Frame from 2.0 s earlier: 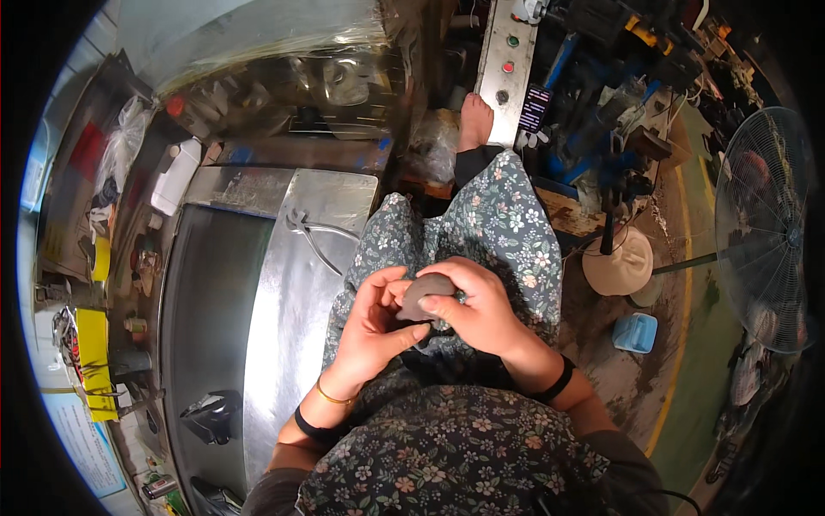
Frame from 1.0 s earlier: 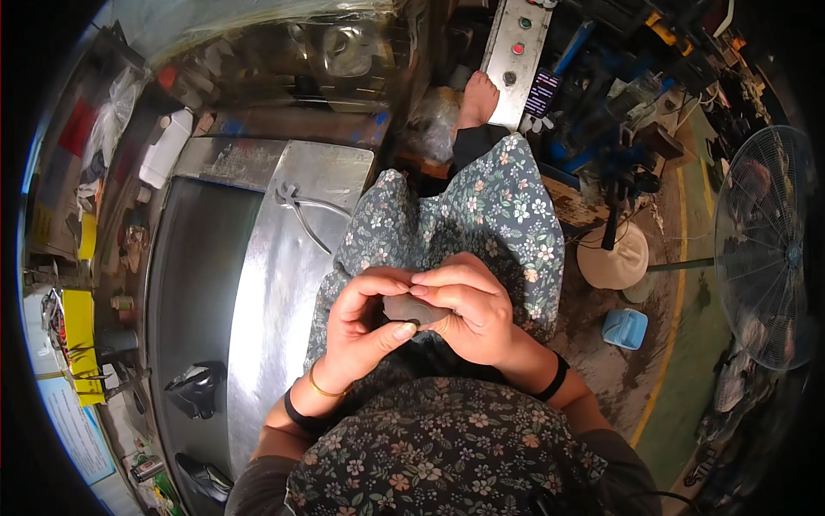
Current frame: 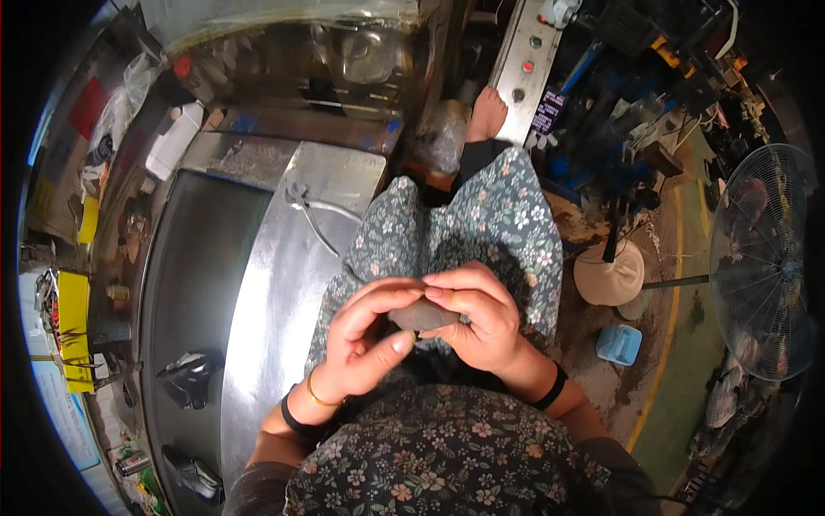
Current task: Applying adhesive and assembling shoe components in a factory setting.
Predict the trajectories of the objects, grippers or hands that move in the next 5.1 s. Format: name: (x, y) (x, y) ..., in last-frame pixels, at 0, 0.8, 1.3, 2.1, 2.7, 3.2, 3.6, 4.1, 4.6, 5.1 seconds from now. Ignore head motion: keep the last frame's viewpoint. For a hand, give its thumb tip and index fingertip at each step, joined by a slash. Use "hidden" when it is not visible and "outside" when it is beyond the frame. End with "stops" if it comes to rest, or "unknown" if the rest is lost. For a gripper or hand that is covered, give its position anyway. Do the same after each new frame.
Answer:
gray-brown squishy baby doll: (423, 315) (375, 332) (384, 301) (423, 280) (468, 255) (457, 282) (466, 276) (478, 267) (490, 258) (487, 283)
left hand: (409, 337)/(412, 298) (396, 381)/(394, 314) (415, 299)/(415, 281) (435, 215)/(474, 171) (385, 153)/(433, 106) (476, 302)/(478, 269) (441, 259)/(456, 232) (394, 223)/(445, 199) (449, 240)/(462, 167) unknown
right hand: (419, 334)/(430, 296) (398, 343)/(380, 317) (382, 336)/(386, 339) (518, 262)/(508, 143) (441, 253)/(444, 213) (478, 263)/(448, 238) (423, 284)/(404, 248) (411, 270)/(421, 209) (531, 222)/(510, 155) (512, 309)/(508, 201)

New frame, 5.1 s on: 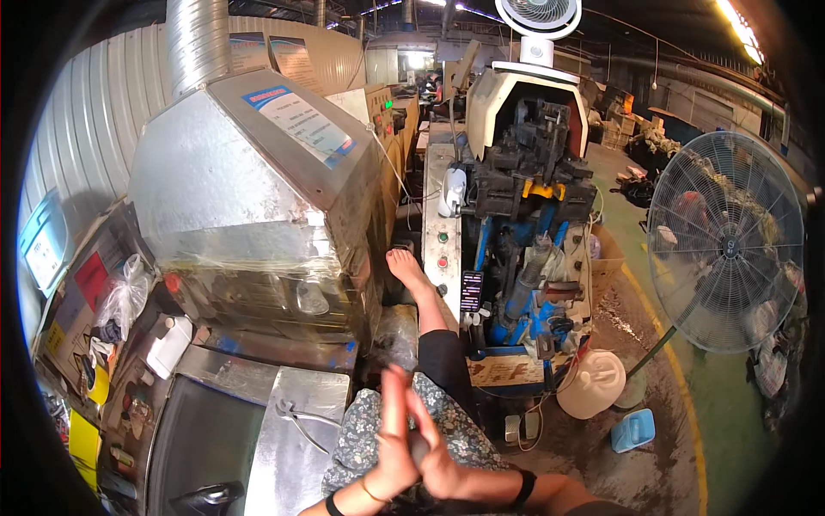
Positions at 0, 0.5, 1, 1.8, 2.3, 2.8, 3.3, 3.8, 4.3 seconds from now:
gray-brown squishy baby doll: (418, 448) (420, 443) (446, 432) (401, 458) (410, 442) (422, 435) (419, 436) (417, 435) (407, 436)
right hand: (433, 459)/(422, 394) (407, 451)/(417, 419) (459, 406)/(444, 382) (409, 477)/(410, 420) (420, 456)/(426, 419) (429, 447)/(427, 423) (433, 434)/(428, 438) (437, 429)/(425, 437) (411, 444)/(414, 438)

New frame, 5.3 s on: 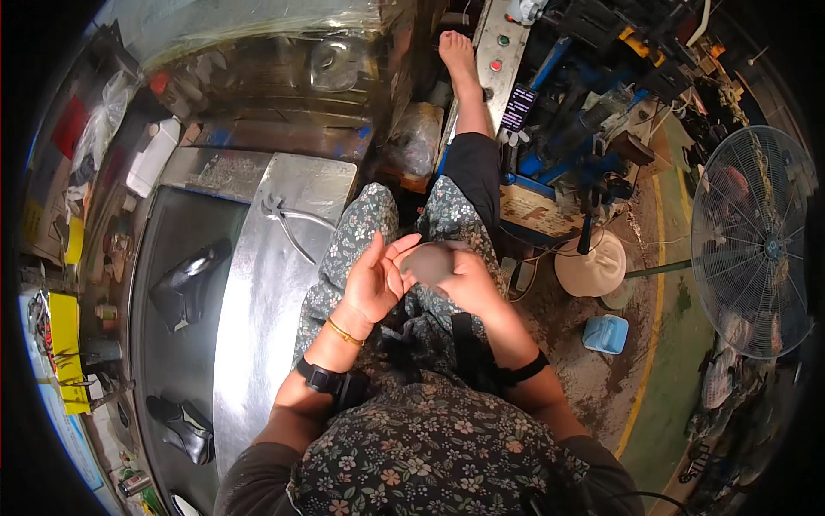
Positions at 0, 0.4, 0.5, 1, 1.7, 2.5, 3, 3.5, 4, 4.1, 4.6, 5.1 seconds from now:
gray-brown squishy baby doll: (429, 263) (412, 258) (413, 257) (404, 260) (410, 262) (402, 256) (378, 266) (385, 272) (402, 254) (403, 255) (413, 267) (418, 271)
left hand: (371, 233)/(417, 238) (386, 241)/(421, 238) (394, 247)/(421, 243) (379, 241)/(404, 231) (404, 256)/(415, 243) (410, 265)/(409, 239) (337, 235)/(397, 227) (337, 238)/(404, 233) (386, 259)/(390, 250) (385, 261)/(389, 252) (396, 265)/(405, 258) (402, 270)/(409, 253)
right hand: (427, 275)/(418, 261) (419, 269)/(413, 269) (416, 271)/(406, 270) (414, 277)/(403, 260) (430, 259)/(421, 269) (421, 278)/(419, 267) (408, 287)/(411, 277) (400, 291)/(409, 270) (423, 276)/(422, 253) (427, 271)/(426, 248) (443, 247)/(438, 257) (456, 238)/(453, 264)

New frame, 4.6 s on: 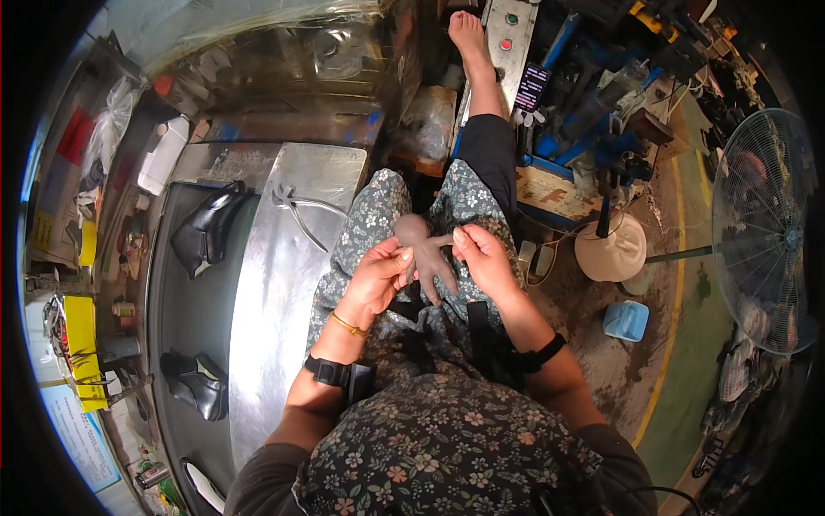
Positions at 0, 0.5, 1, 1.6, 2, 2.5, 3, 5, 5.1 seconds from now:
gray-brown squishy baby doll: (425, 254) (430, 258) (436, 243) (398, 260) (398, 257) (403, 269) (427, 243) (406, 257) (403, 259)
left hand: (407, 253)/(416, 245) (413, 258)/(420, 240) (410, 238)/(412, 214) (380, 229)/(405, 228) (366, 219)/(405, 205) (389, 240)/(408, 250) (395, 237)/(404, 209) (378, 227)/(417, 224) (381, 230)/(417, 227)
right hand: (456, 233)/(451, 243) (468, 223)/(466, 250) (442, 241)/(441, 232) (455, 231)/(441, 238) (455, 227)/(436, 237) (449, 232)/(428, 242) (425, 263)/(417, 247) (509, 512)/outside (505, 513)/outside

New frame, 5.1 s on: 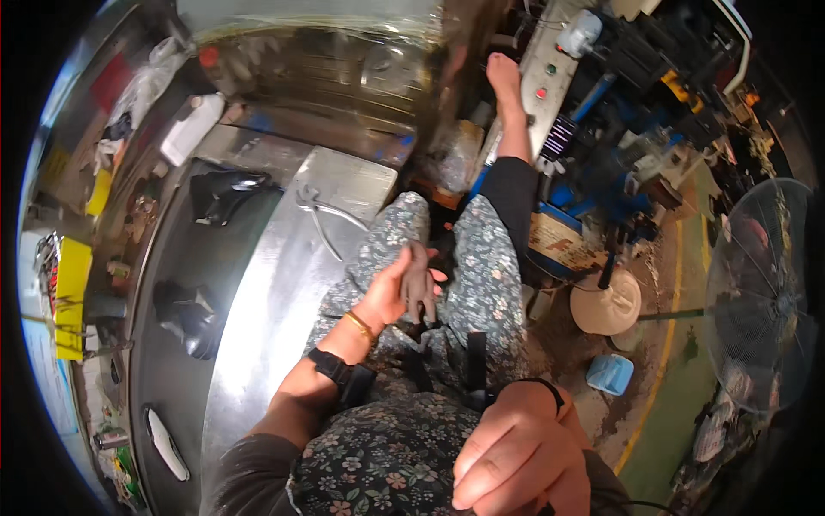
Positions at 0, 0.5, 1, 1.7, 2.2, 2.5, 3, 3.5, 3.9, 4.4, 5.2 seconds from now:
gray-brown squishy baby doll: (418, 280) (338, 255) (120, 165) hidden hidden hidden hidden hidden hidden hidden hidden
black ankle boot with white insole: (227, 196) (227, 196) (227, 196) (224, 192) (384, 300) (398, 303) (396, 305) (400, 297) (391, 292) (385, 297) (375, 297)
left hand: (403, 248)/(435, 252) (331, 235)/(356, 238) (114, 153)/(133, 150) (220, 212)/(227, 208) (363, 322)/(338, 247) (405, 280)/(387, 219) (391, 248)/(388, 220) (402, 240)/(397, 216) (396, 263)/(362, 219) (349, 247)/(354, 253) (337, 226)/(352, 247)
right hand: outside (431, 427)/(415, 426) (466, 268)/(464, 252) (455, 289)/(450, 277) (369, 264)/(367, 237) (390, 255)/(392, 223) (465, 271)/(427, 279) (420, 263)/(416, 270) (402, 280)/(422, 250) (388, 281)/(410, 246) (384, 285)/(418, 253)

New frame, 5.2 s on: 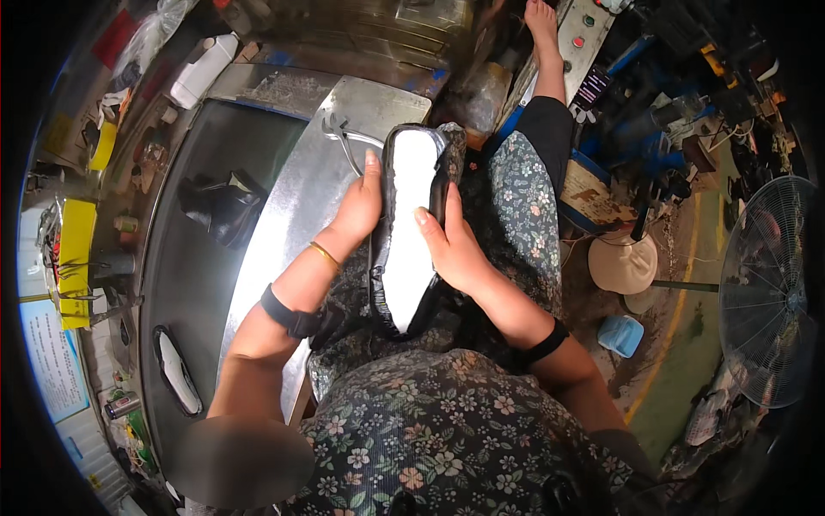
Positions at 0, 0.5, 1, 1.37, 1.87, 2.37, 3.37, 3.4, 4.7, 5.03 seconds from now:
black ankle boot with white insole: (409, 230) (401, 233) (414, 238) (424, 237) (417, 241) (425, 242) (434, 100) (434, 91) (424, 56) (424, 56)
black ankle boot with white insole: (223, 209) (223, 209) (223, 209) (223, 209) (223, 209) (223, 209) (223, 209) (240, 171) (427, 249) (414, 243)
left hand: (371, 153)/(383, 178) (378, 198)/(368, 196) (374, 126)/(414, 135) (432, 173)/(438, 156) (430, 191)/(429, 146) (445, 244)/(397, 164) (272, 197)/(241, 184) (258, 202)/(229, 196) (408, 213)/(392, 158) (397, 175)/(396, 145)
right hand: (422, 215)/(455, 185) (407, 222)/(442, 190) (426, 240)/(456, 194) (439, 163)/(422, 154) (439, 172)/(429, 148) (408, 196)/(423, 149) (461, 96)/(463, 89) (451, 80)/(456, 74) (446, 242)/(454, 214) (462, 201)/(445, 196)

